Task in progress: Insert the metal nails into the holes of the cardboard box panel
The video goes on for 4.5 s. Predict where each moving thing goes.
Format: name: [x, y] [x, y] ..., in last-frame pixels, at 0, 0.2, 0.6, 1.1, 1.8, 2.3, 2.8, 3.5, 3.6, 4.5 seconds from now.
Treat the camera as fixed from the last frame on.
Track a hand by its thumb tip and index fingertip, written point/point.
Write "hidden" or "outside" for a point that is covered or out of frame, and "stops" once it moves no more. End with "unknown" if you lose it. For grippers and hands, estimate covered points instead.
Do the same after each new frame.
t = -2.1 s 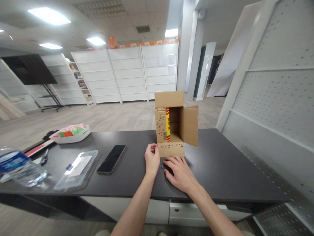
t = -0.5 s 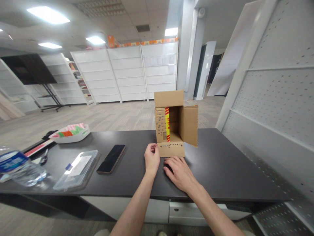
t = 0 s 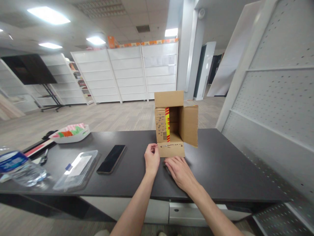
metal nail: hidden hidden [176, 155] [172, 147] [168, 145] [168, 145] hidden hidden hidden hidden
right hand: [167, 164]/[164, 165] [168, 163]/[164, 165] [180, 155]/[175, 155] [177, 146]/[173, 147] [172, 145]/[169, 146] [170, 146]/[168, 146] [175, 165]/[169, 162] [173, 173]/[164, 165] [173, 172]/[164, 165] [171, 165]/[165, 165]

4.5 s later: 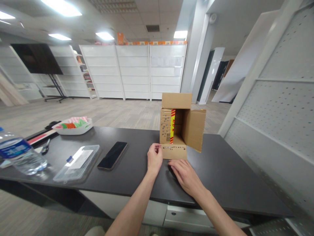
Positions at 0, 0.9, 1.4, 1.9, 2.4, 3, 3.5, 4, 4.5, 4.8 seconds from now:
metal nail: hidden [178, 159] [178, 159] [178, 157] [179, 155] [176, 148] [175, 148] [172, 148] stops
right hand: [173, 168]/[167, 166] [182, 161]/[179, 160] [181, 162]/[179, 162] [182, 161]/[178, 160] [183, 160]/[180, 157] [180, 149]/[177, 148] [179, 149]/[176, 149] [175, 151]/[172, 150] [176, 152]/[172, 150] [174, 153]/[169, 148]

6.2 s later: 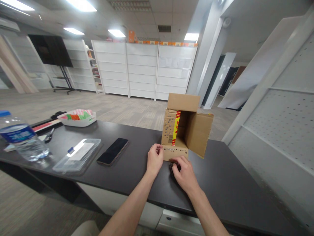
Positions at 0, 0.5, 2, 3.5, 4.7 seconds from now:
right hand: [175, 165]/[170, 161] [172, 167]/[169, 165] [165, 173]/[166, 170] [181, 155]/[179, 155] [175, 148]/[173, 147]

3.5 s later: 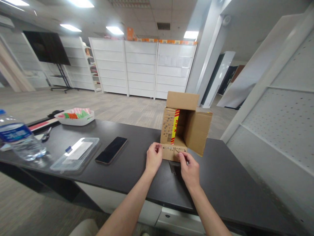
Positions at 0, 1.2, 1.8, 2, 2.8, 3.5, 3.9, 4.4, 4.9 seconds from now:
right hand: [180, 153]/[178, 153] [174, 146]/[172, 146] [174, 148]/[172, 148] [176, 148]/[174, 148] [176, 158]/[173, 158] [175, 173]/[168, 163] stops

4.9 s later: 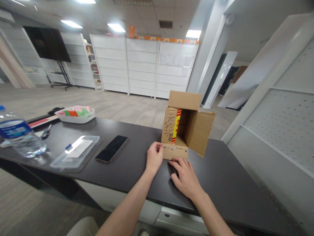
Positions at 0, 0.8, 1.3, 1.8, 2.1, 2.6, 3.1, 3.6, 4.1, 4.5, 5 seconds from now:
metal nail: hidden hidden hidden hidden hidden [171, 163] [179, 148] [180, 147] [175, 148] stops
right hand: [176, 172]/[168, 164] [171, 173]/[167, 166] [169, 174]/[166, 167] [168, 174]/[166, 168] [170, 169]/[166, 167] [175, 161]/[171, 162] [185, 146]/[181, 147] [184, 147]/[181, 146] [178, 148]/[176, 148] stops

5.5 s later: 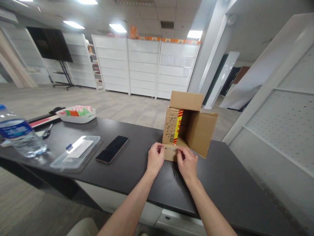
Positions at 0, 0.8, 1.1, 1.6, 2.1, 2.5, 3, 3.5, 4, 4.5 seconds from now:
metal nail: hidden hidden hidden hidden hidden hidden [173, 163] [180, 150] [183, 150] [180, 150]
right hand: [179, 151]/[176, 150] [180, 166]/[175, 163] [179, 176]/[172, 166] [177, 176]/[170, 166] [174, 173]/[170, 166] [173, 170]/[170, 166] [176, 163]/[172, 166] [185, 150]/[182, 151] [187, 149]/[185, 150] [184, 150]/[182, 148]

